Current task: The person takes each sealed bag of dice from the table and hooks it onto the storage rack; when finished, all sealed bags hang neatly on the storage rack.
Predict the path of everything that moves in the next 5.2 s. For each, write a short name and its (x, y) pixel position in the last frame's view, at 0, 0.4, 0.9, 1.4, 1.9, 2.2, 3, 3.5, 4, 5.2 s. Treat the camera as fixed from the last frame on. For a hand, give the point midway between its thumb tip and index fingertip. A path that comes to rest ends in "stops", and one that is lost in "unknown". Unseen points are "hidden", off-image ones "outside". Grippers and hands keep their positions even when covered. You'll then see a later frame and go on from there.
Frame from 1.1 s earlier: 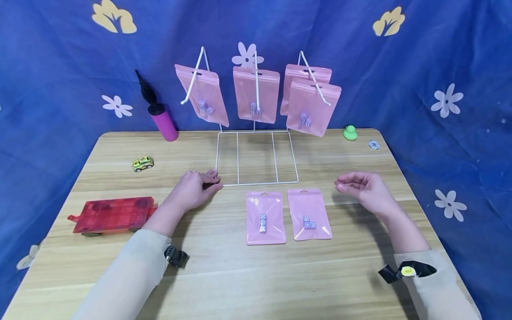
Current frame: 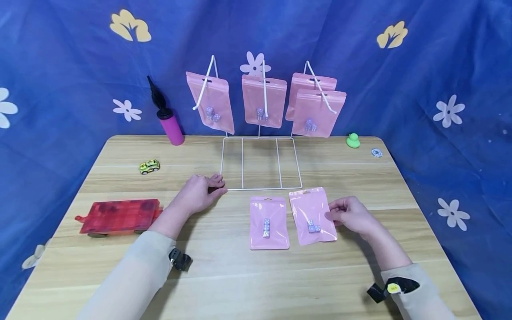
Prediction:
pink sealed bag of dice: (313, 216) (315, 191) (308, 161) (283, 149) (267, 142) (266, 140) (265, 124) (265, 117) stops
right hand: (312, 215) (316, 197) (311, 166) (288, 155) (274, 149) (271, 146) (267, 130) (273, 143) (278, 179) (271, 211)

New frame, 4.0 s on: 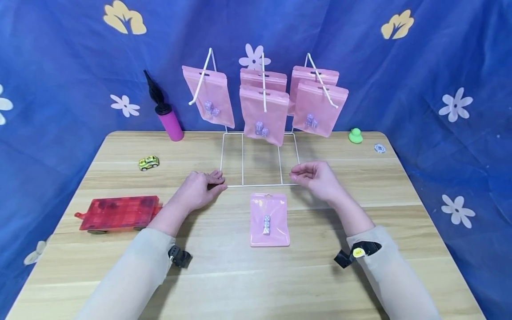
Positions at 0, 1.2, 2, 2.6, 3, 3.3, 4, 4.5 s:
pink sealed bag of dice: (270, 220) (269, 219) (276, 201) (275, 182) (265, 170) (254, 165) (219, 148) (197, 139)
right hand: (278, 176) (271, 208) (278, 194) (280, 175) (273, 161) (263, 155) (229, 138) (204, 129)

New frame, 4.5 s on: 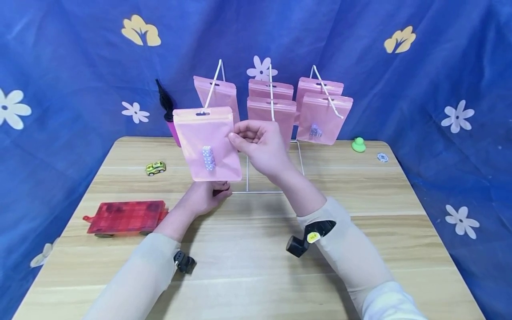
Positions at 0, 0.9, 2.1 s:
pink sealed bag of dice: (208, 145) (213, 128) (217, 119)
right hand: (215, 136) (217, 122) (238, 141)

